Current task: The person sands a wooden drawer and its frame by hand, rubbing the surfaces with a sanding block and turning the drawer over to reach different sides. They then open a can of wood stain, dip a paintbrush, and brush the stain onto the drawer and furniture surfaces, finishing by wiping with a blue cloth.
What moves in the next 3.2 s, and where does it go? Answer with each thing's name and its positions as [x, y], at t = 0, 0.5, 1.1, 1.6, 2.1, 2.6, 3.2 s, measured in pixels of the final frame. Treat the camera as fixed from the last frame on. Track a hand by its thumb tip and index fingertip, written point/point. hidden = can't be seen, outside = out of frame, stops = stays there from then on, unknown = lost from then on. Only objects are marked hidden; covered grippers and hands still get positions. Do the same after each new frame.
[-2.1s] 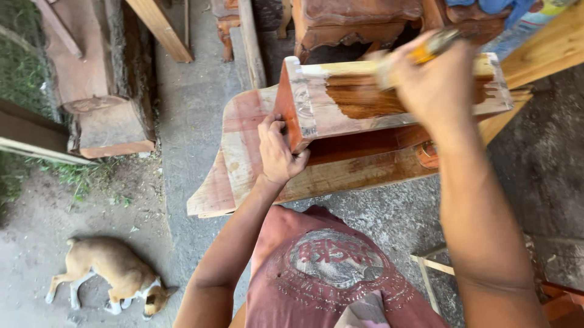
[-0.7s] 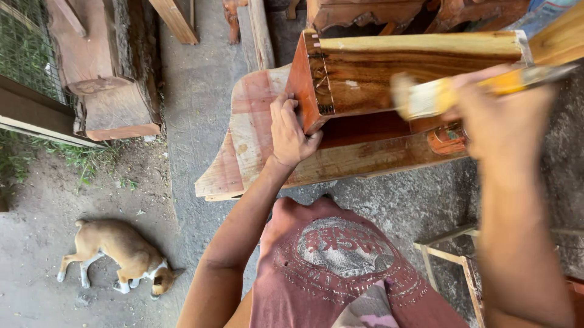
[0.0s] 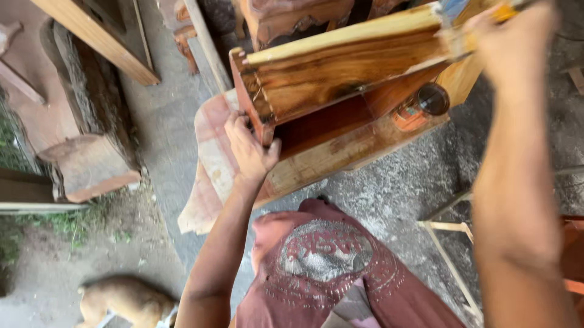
wooden drawer: [342, 77] [342, 80] [338, 79] [346, 77] [339, 81] [362, 72] [330, 78]
yellow-handled paintbrush: [484, 26] [512, 20] [487, 31] outside [379, 11] [254, 52] [386, 55]
right hand: [454, 28]/[461, 26] [486, 28]/[494, 19] [463, 39]/[468, 32] outside unknown

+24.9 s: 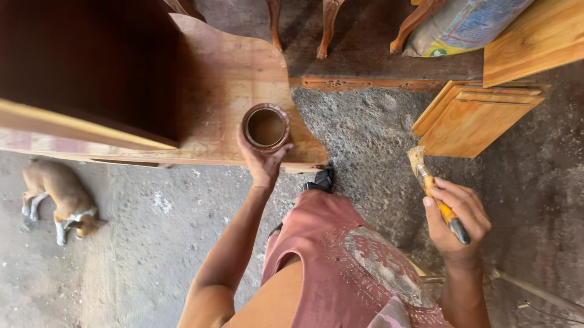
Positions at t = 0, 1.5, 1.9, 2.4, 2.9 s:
yellow-handled paintbrush: [436, 196] outside outside outside hidden
orange can of wood stain: [266, 129] outside outside outside outside
left hand: [292, 147]/[241, 124] outside outside outside outside
right hand: [431, 196]/[437, 189] outside outside outside outside

